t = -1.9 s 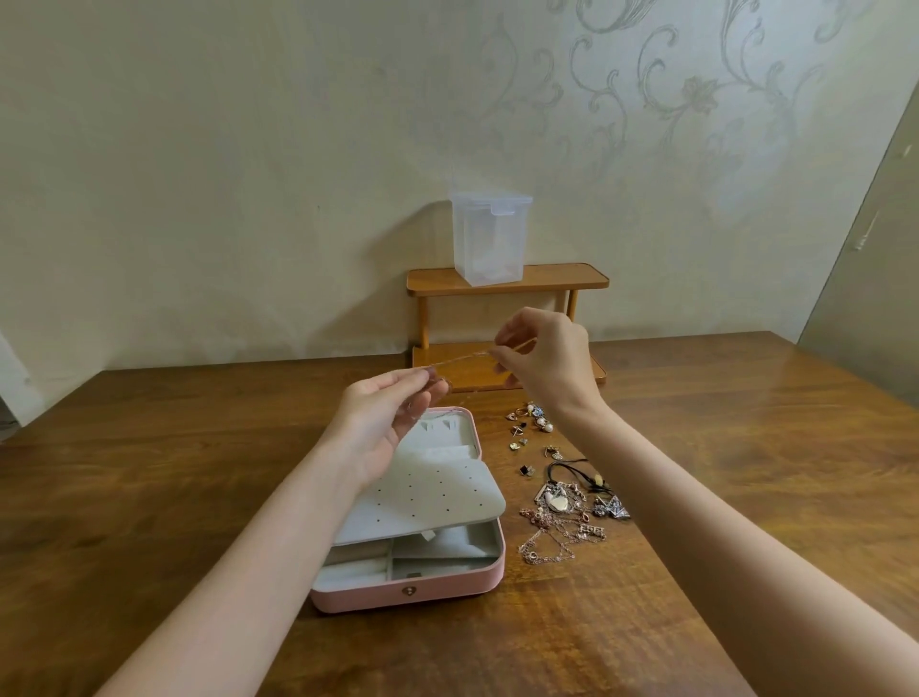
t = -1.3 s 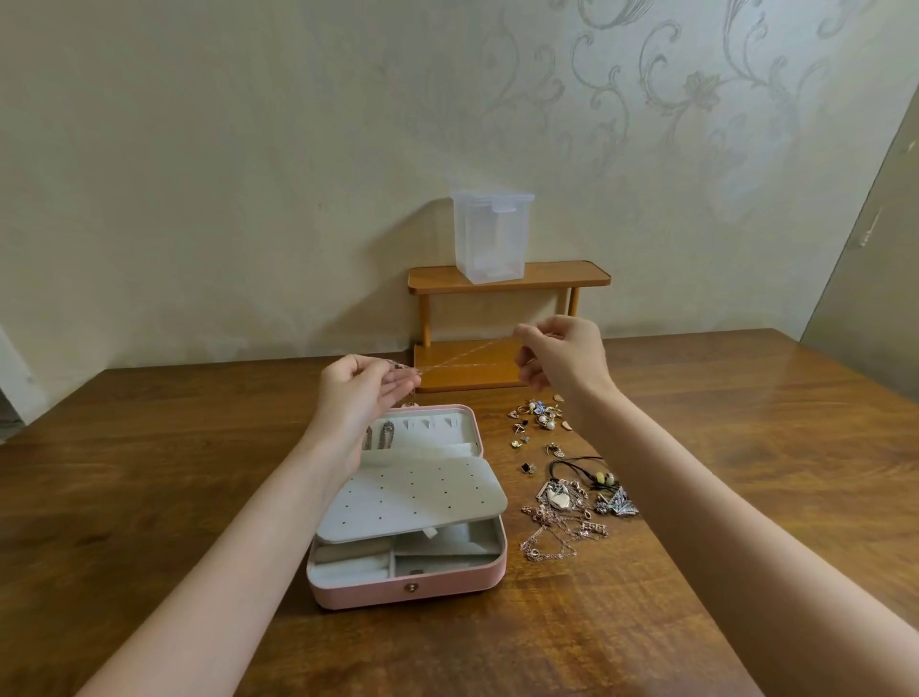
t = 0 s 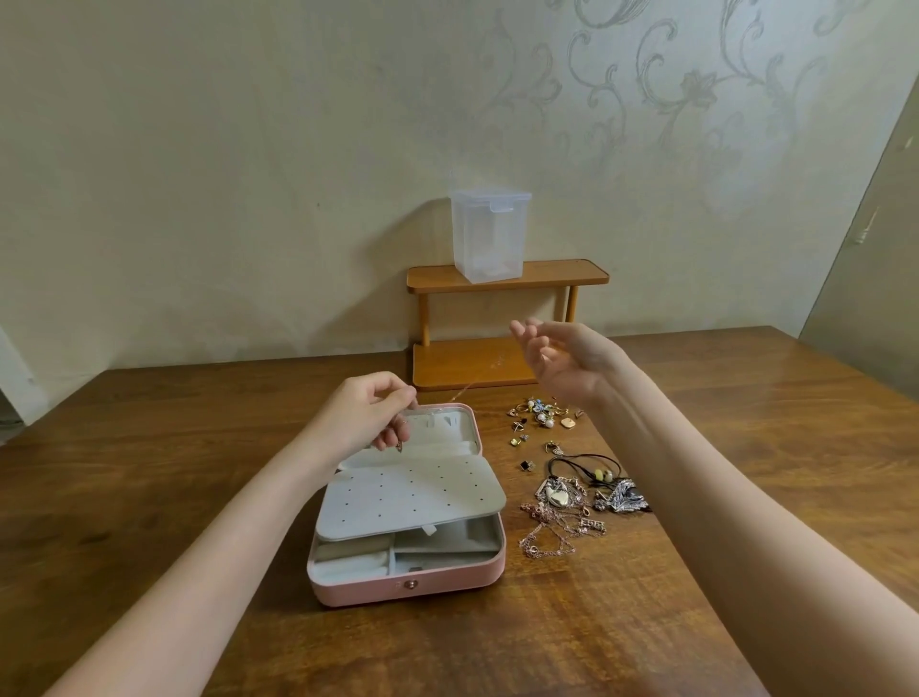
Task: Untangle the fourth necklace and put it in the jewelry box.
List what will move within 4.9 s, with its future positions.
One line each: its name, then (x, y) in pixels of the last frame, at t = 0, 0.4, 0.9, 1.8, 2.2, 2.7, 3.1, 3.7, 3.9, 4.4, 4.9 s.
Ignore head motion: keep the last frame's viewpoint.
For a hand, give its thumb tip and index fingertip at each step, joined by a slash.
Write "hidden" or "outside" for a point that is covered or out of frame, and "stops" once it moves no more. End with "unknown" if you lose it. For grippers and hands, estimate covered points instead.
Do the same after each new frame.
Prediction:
pink jewelry box: (409, 504) (409, 504) (409, 504) (409, 504) (409, 504) (409, 504) (409, 504) (409, 504) (417, 506) (406, 484) (404, 480)
thin chain necklace with small pendant: (448, 398) (440, 423) (421, 373) (438, 362) (409, 351) (420, 337) (424, 368) (430, 376) (447, 367) (413, 394) (399, 395)
left hand: (413, 388)/(419, 406) (406, 359)/(418, 360) (396, 356)/(408, 351) (418, 372)/(432, 356) (359, 293)/(363, 291) (366, 249)/(381, 247) (416, 284)/(426, 285) (363, 379)/(366, 375) (353, 418)/(338, 432) (346, 368)/(341, 368) (388, 373)/(377, 348)
right hand: (521, 336)/(521, 323) (489, 400)/(484, 405) (437, 355)/(431, 364) (449, 344)/(443, 351) (458, 410)/(451, 417) (468, 447)/(459, 436) (393, 319)/(373, 316) (410, 287)/(412, 294) (417, 299)/(422, 302) (393, 316)/(397, 321) (385, 350)/(392, 349)

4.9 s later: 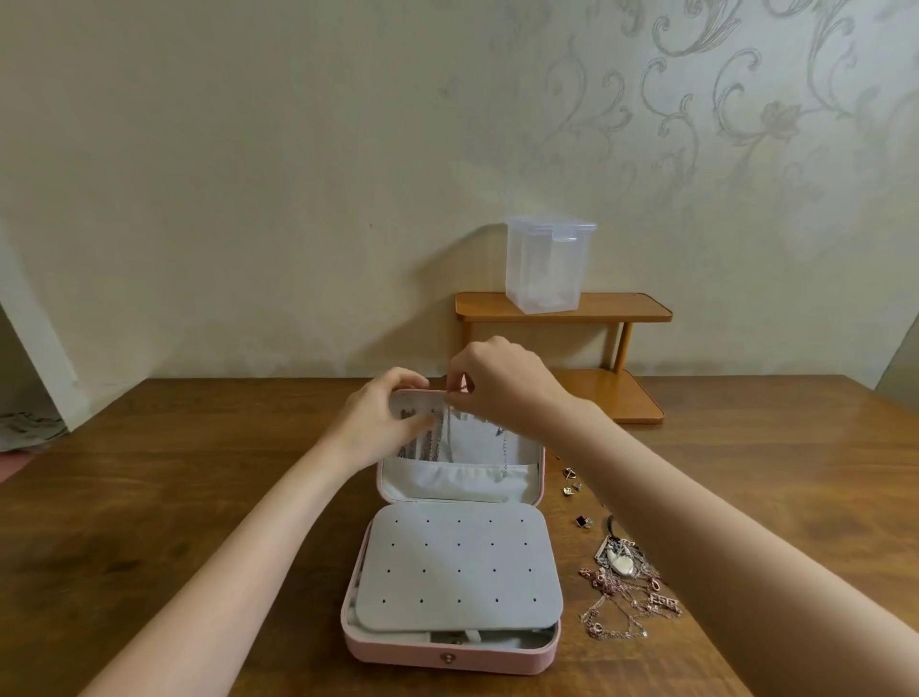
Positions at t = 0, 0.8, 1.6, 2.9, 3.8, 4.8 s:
thin chain necklace with small pendant: (451, 434) (447, 444) (452, 453) (462, 452) (456, 445) (449, 473)
left hand: (439, 409)/(428, 380) (451, 408)/(429, 404) (446, 409)/(429, 392) (441, 429)/(428, 397) (447, 426)/(427, 394) (456, 448)/(430, 419)
right hand: (440, 385)/(446, 384) (474, 390)/(484, 414) (453, 423)/(465, 430) (459, 401)/(457, 408) (476, 446)/(466, 449) (540, 462)/(545, 480)

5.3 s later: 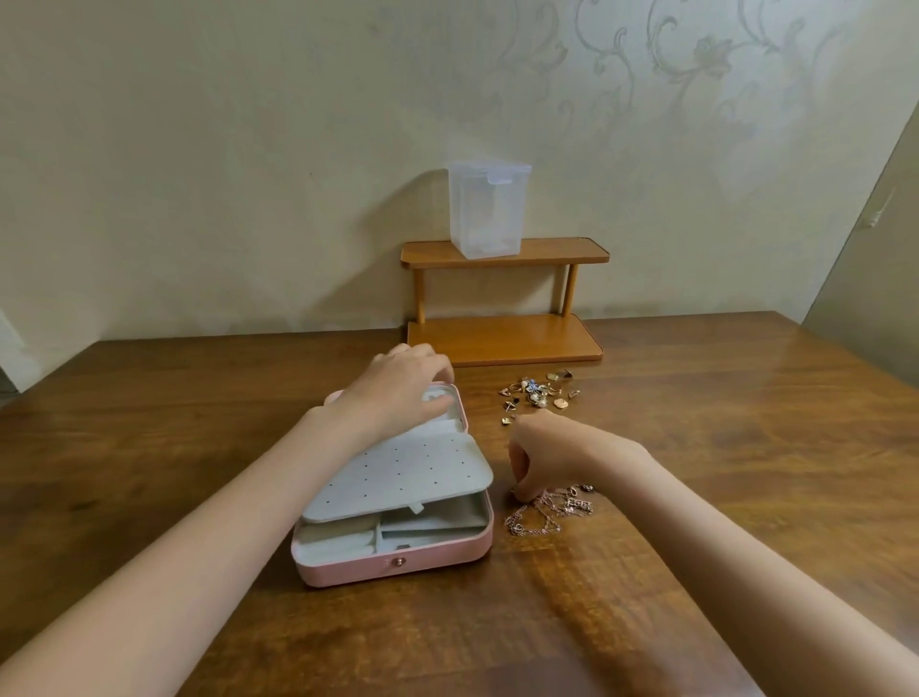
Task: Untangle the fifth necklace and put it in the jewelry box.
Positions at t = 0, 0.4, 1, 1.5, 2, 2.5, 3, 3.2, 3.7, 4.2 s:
thin silver chain necklace: (531, 522) (532, 511) (536, 438) (524, 414) (534, 368) (484, 373) (482, 375) (465, 362) (501, 266) (488, 311)
rose gold chain necklace: (566, 503) (564, 489) (549, 424) (551, 393) (589, 406) (570, 485) (542, 486) (533, 485) (518, 481) (532, 443)
left hand: (457, 387)/(458, 375) (548, 479)/(534, 467) (551, 396)/(561, 406) (534, 371)/(537, 391) (522, 352)/(524, 362) (501, 338)/(527, 340) (497, 359)/(536, 339) (506, 334)/(537, 324) (486, 212)/(546, 194) (499, 181)/(548, 143)
right hand: (520, 490)/(520, 482) (553, 434)/(563, 440) (553, 389)/(533, 401) (552, 373)/(550, 382) (577, 390)/(575, 390) (578, 467)/(574, 471) (555, 474)/(544, 472) (515, 419)/(491, 411) (516, 409)/(510, 419) (524, 389)/(520, 405)

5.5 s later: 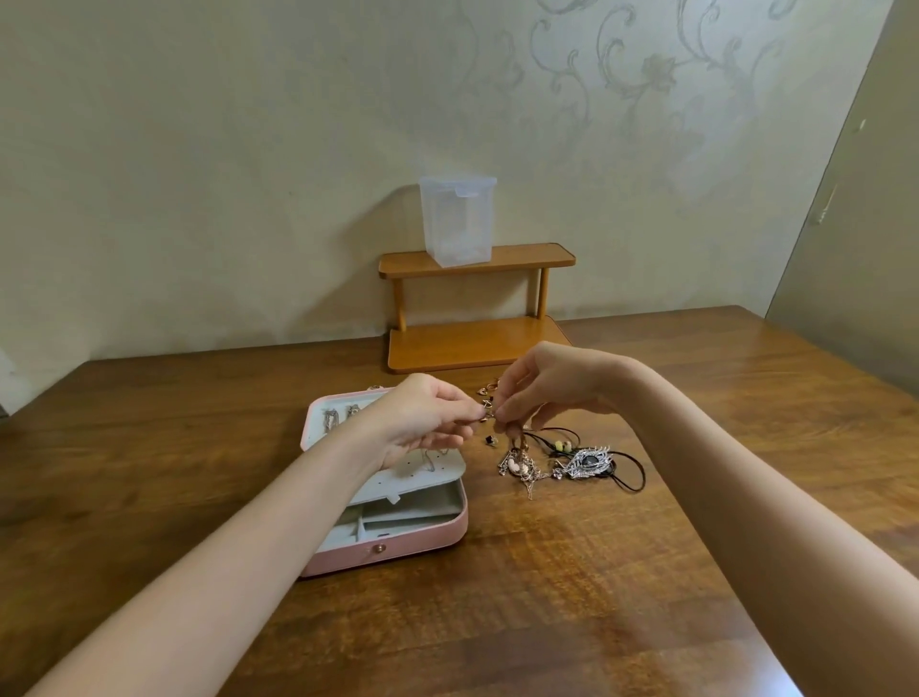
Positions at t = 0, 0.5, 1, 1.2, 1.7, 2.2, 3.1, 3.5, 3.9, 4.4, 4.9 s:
thin silver chain necklace: (467, 431) (474, 399) (479, 399) (480, 396) (476, 390) (475, 388) (424, 358) (393, 403) (362, 444) (382, 437) (382, 313)
rose gold chain necklace: (517, 448) (503, 432) (495, 435) (498, 438) (503, 438) (512, 446) (537, 457) (531, 453) (531, 473) (533, 483) (533, 483)
left hand: (485, 411)/(488, 417) (480, 385)/(483, 390) (479, 390)/(481, 393) (484, 380)/(487, 382) (471, 370)/(471, 370) (465, 374)/(467, 370) (366, 319)/(371, 322) (372, 342)/(377, 347) (369, 358)/(374, 364) (412, 314)/(413, 317) (345, 332)/(348, 331)
right hand: (498, 417)/(493, 418) (495, 404)/(489, 396) (496, 405)/(493, 409) (490, 413)/(489, 408) (492, 400)/(492, 406) (500, 411)/(495, 418) (521, 390)/(526, 412) (509, 404)/(515, 427) (520, 405)/(524, 421) (431, 405)/(414, 385) (416, 270)/(408, 297)

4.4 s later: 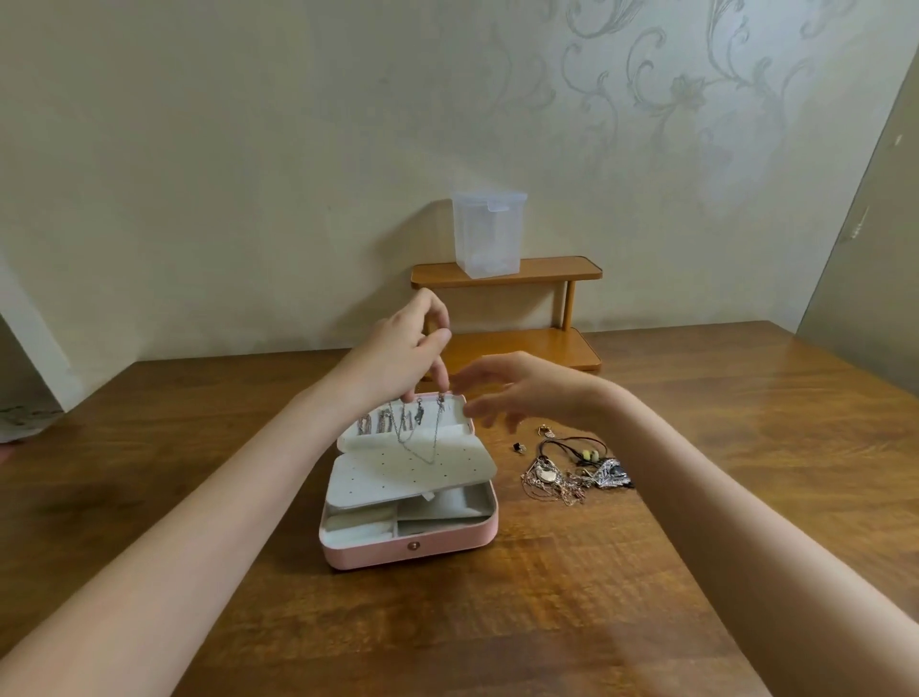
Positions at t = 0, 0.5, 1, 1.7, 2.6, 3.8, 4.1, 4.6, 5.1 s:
pink jewelry box: (411, 480) (411, 480) (411, 480) (411, 480) (411, 480) (411, 480) (418, 484) (412, 467) (407, 458)
thin silver chain necklace: (419, 438) (420, 320) (410, 342) (402, 381) (435, 402) (422, 386) (456, 379) (413, 357) (416, 367)
left hand: (450, 322)/(450, 325) (384, 338)/(387, 337) (402, 359)/(413, 348) (390, 373)/(406, 376) (393, 375)/(403, 364) (378, 409)/(392, 415) (372, 396)/(358, 397) (343, 369)/(336, 366) (354, 345)/(357, 329)
right hand: (465, 409)/(448, 390) (455, 280)/(447, 306) (398, 232)/(391, 261) (455, 332)/(466, 351) (417, 364)/(416, 377) (439, 354)/(450, 361) (417, 326)/(427, 329) (407, 305)/(417, 313) (399, 310)/(411, 312)

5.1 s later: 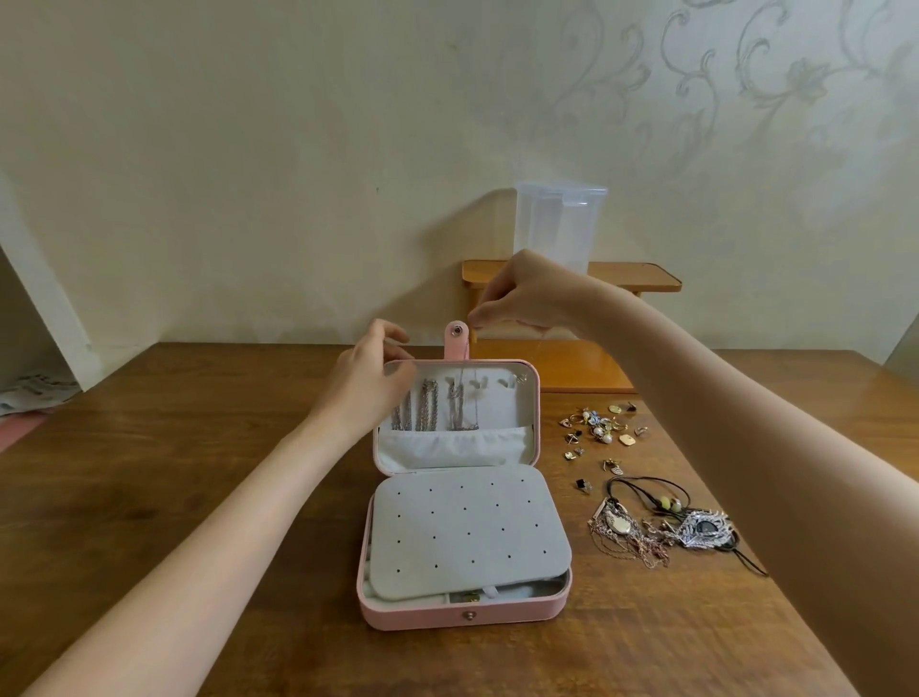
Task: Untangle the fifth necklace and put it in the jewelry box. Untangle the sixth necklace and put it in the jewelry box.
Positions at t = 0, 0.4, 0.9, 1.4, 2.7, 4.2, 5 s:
pink jewelry box: (464, 497) (463, 494) (465, 499) (466, 499) (464, 498) (458, 520) (475, 531)
thin silver chain necklace: (477, 385) (492, 397) (464, 401) (459, 397) (484, 415) hidden hidden
rose gold chain necklace: (646, 548) (646, 548) (646, 548) (646, 548) (646, 548) (646, 548) (679, 569)
left hand: (405, 353)/(408, 333) (475, 393)/(443, 362) (456, 371)/(445, 362) (464, 399)/(435, 357) (454, 378)/(445, 349) (451, 427)/(440, 409) (589, 455)/(596, 455)
right hand: (463, 317)/(473, 319) (450, 353)/(461, 364) (464, 346)/(485, 360) (484, 450)/(485, 435) (510, 385)/(512, 386) (593, 457)/(588, 463) (658, 564)/(666, 550)

